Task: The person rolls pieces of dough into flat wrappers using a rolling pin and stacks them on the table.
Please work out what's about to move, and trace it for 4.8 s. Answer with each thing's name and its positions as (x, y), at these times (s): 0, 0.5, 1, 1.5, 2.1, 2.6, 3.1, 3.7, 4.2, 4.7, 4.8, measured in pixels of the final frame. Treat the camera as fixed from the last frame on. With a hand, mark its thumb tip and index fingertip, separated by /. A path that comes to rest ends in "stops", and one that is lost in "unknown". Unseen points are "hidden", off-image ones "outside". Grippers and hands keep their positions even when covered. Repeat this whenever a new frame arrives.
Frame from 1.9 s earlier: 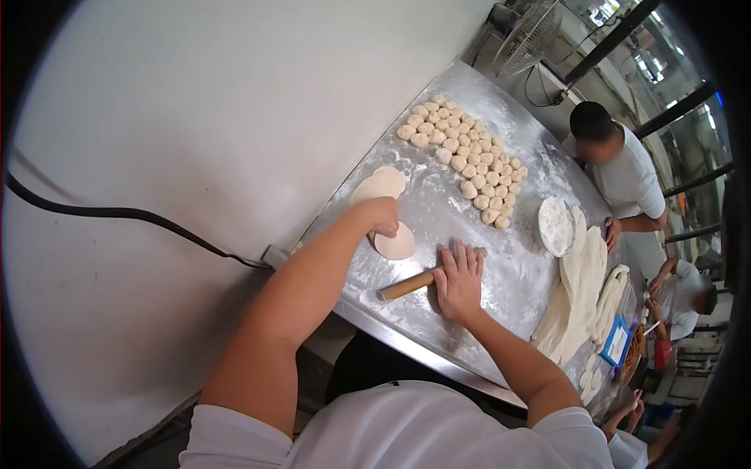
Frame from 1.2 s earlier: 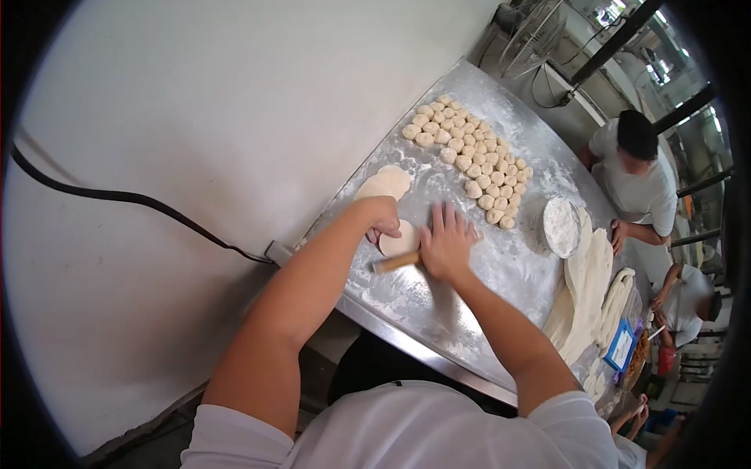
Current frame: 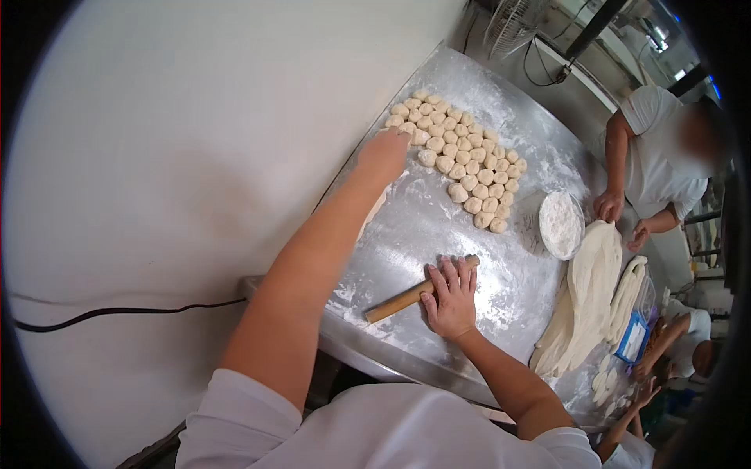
wooden rolling pin: (424, 288) (423, 289) hidden hidden (410, 254) (414, 277) (416, 284) (423, 290) (420, 299) (413, 283) (415, 283)
piece of pale dough: (406, 130) (405, 186) (403, 247) (408, 247) (380, 268) (385, 266) (377, 264) (384, 269) (384, 263) (381, 258) (381, 256)
left hand: (397, 157)/(403, 144) (398, 175)/(404, 169) (422, 233)/(414, 226) (429, 227)/(415, 226) (395, 257)/(381, 253) (388, 261)/(372, 262) (379, 264)/(365, 263) (385, 265)/(371, 259) (388, 255)/(373, 256) (389, 245)/(387, 237) (389, 244)/(388, 236)

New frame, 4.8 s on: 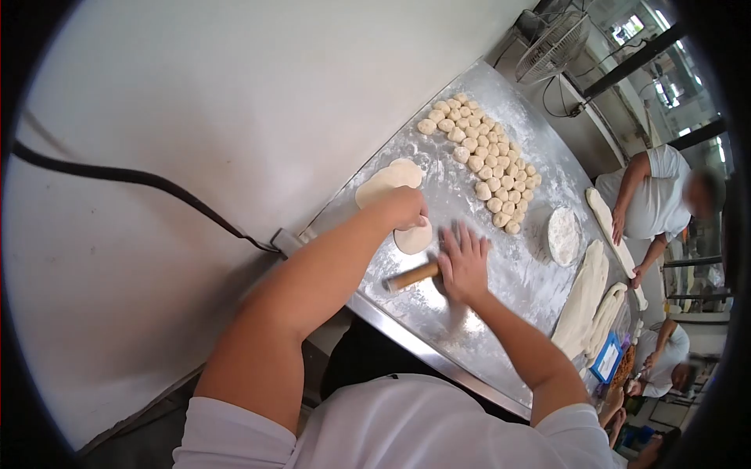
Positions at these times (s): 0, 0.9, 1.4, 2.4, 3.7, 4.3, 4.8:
wooden rolling pin: (439, 266) (444, 268) (444, 279) (450, 287) stops
piece of pale dough: (413, 234) (415, 253) (412, 246) (356, 220) hidden (365, 204) (365, 204)
piece of pale dough: (461, 154) (461, 154) (461, 154) (461, 154) (427, 205) (403, 255) (401, 262)
left hand: (420, 225)/(418, 218) (409, 245)/(400, 240) (410, 236)/(395, 234) (357, 205)/(358, 201) (418, 208)/(427, 203) (409, 264)/(402, 246) (434, 264)/(419, 253)
right hand: (437, 251)/(447, 221) (445, 253)/(460, 228) (447, 277)/(458, 251) (451, 295)/(460, 272) stops

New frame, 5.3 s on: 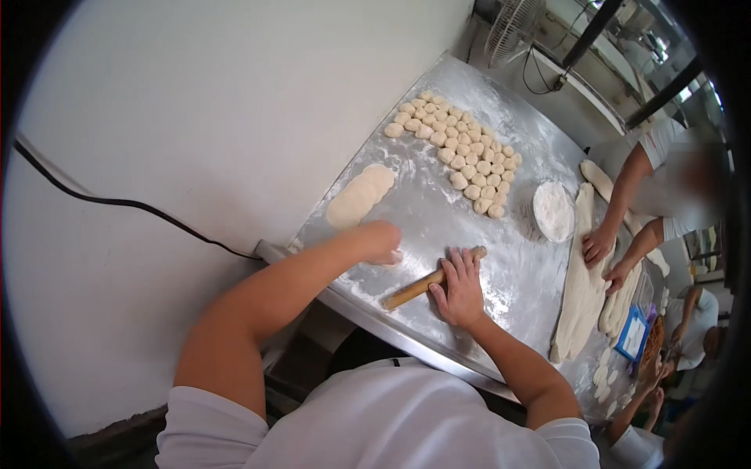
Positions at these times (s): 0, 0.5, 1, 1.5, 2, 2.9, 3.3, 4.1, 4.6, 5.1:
wooden rolling pin: (435, 278) (416, 235) (415, 242) (420, 249) (424, 261) (412, 238) (414, 230) (415, 252) (412, 232) (407, 231)
piece of pale dough: (387, 256) (389, 252) (384, 251) (393, 253) (396, 249) (387, 237) (387, 233) (393, 239) (384, 242) (382, 243)
left hand: (392, 265)/(387, 250) (395, 236)/(382, 236) (384, 244)/(377, 239) (397, 247)/(384, 244) (391, 253)/(380, 249) (394, 232)/(382, 226) (394, 234)/(384, 228) (393, 231)/(386, 228) (391, 228)/(379, 228) (390, 230)/(380, 227)
right hand: (434, 285)/(443, 259) (395, 200)/(410, 171) (402, 217)/(415, 190) (409, 224)/(421, 196) (420, 249)/(430, 223) (403, 211)/(418, 184) (398, 184)/(415, 161) (415, 229)/(427, 206) (397, 198)/(415, 170) (392, 199)/(406, 172)

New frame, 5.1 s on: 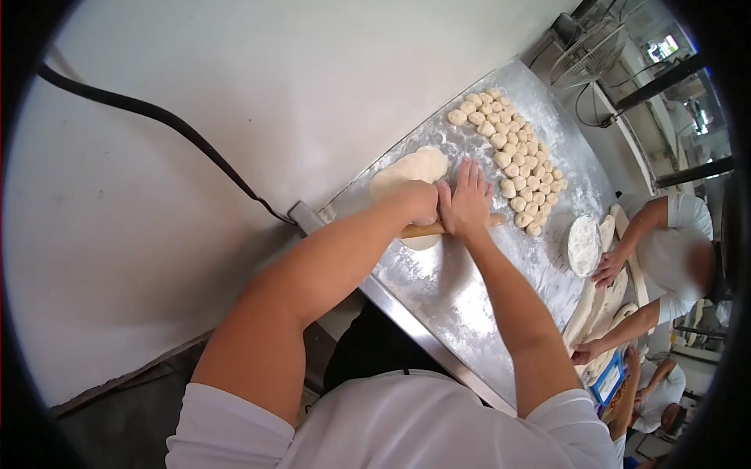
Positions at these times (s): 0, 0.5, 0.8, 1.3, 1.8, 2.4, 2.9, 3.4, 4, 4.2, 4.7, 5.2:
wooden rolling pin: (451, 226) (449, 227) (452, 267) (456, 270) (458, 269) (458, 268) (458, 269) (460, 268) (463, 271) (461, 248) (464, 276) (463, 276)
piece of pale dough: (420, 232) (420, 232) (412, 228) (387, 197) (386, 188) stops
piece of pale dough: (507, 188) (507, 188) (507, 188) (507, 188) (509, 189) hidden hidden (437, 245) (433, 249) (429, 243) (429, 247) (437, 237)
left hand: (432, 220)/(421, 214) (419, 217)/(418, 214) (399, 212)/(403, 207) (386, 176)/(388, 173) (495, 199)/(500, 188) (468, 155)/(472, 144) (400, 245)/(405, 236) (468, 239)/(451, 234) (443, 252)/(441, 237) (439, 242)/(430, 235) (432, 241)/(418, 239) (441, 238)/(421, 237)
right hand: (444, 190)/(465, 165) (442, 195)/(464, 170) (457, 269)/(467, 245) (460, 272)/(468, 248) (458, 271)/(467, 249) (458, 272)/(468, 248) (459, 271)/(468, 247) (461, 271)/(471, 248) (463, 276)/(479, 253) (457, 221)/(480, 199) (462, 279)/(477, 252) (459, 281)/(471, 254)

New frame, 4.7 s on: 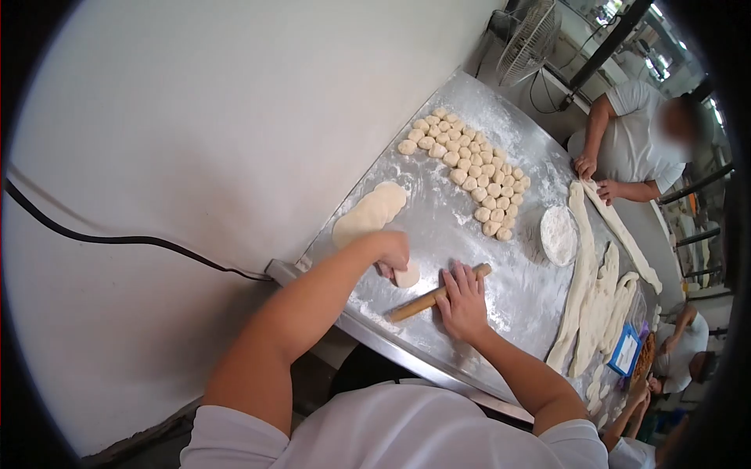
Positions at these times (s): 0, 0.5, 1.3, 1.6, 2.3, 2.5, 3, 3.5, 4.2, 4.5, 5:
wooden rolling pin: (441, 294) (440, 295) (428, 269) (434, 285) (438, 295) (427, 261) (431, 274) (435, 288) (427, 259) (439, 291) (432, 278)
piece of pale dough: (406, 274) (409, 264) (400, 266) (407, 262) (401, 266) (390, 263) (398, 268) (399, 265) (393, 261) (407, 262) (403, 260)
left hand: (407, 269)/(395, 269) (412, 264)/(394, 267) (405, 263)/(396, 260) (402, 257)/(396, 256) (399, 261)/(387, 253) (407, 258)/(388, 256) (407, 266)/(392, 266) (399, 266)/(387, 259) (406, 257)/(393, 252) (409, 259)/(397, 257) (403, 248)/(390, 249)
right hand: (440, 298)/(449, 269) (437, 300)/(443, 273) (416, 245)/(432, 214) (429, 278)/(438, 250) (438, 296)/(445, 271) (418, 232)/(436, 209) (424, 259)/(437, 232) (434, 284)/(444, 258) (417, 223)/(436, 198) (440, 292)/(447, 267) (432, 268)/(443, 243)

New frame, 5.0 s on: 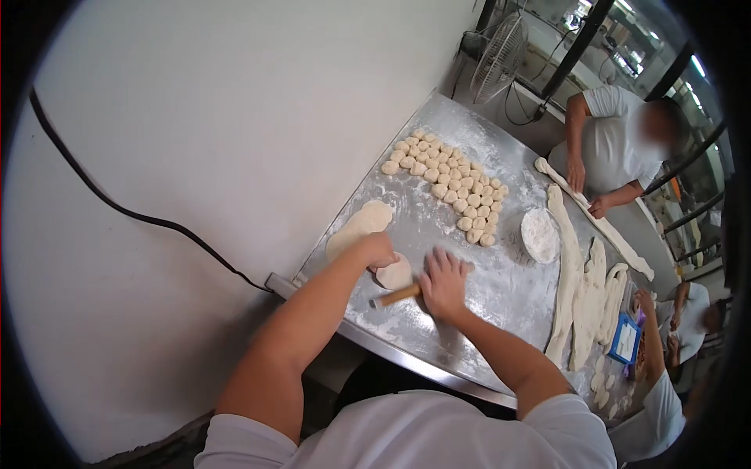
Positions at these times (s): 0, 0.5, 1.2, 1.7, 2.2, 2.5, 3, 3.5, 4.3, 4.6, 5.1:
wooden rolling pin: (422, 286) (415, 264) (422, 269) (421, 261) (435, 304) (424, 256) (422, 260) (431, 302) stops
piece of pale dough: (393, 272) (388, 267) (401, 281) (399, 277) (404, 276) (402, 268) (401, 270) (354, 273) (338, 254) stops
left hand: (393, 261)/(381, 263) (388, 260)/(377, 255) (392, 274)/(392, 270) (399, 263)/(396, 258) (413, 269)/(410, 262) (405, 256)/(398, 255) (399, 260)/(391, 255) (354, 266)/(355, 260) (462, 235)/(470, 223) (459, 230)/(466, 220) (450, 236)/(459, 224)
right hand: (421, 276)/(430, 253) (407, 234)/(421, 212) (410, 239)/(428, 213) (409, 222)/(428, 197) (438, 308)/(441, 283) (411, 216)/(428, 190) (413, 231)/(432, 208) (432, 308)/(438, 283) (436, 316)/(443, 290) (439, 313)/(446, 286) (441, 309)/(445, 288)

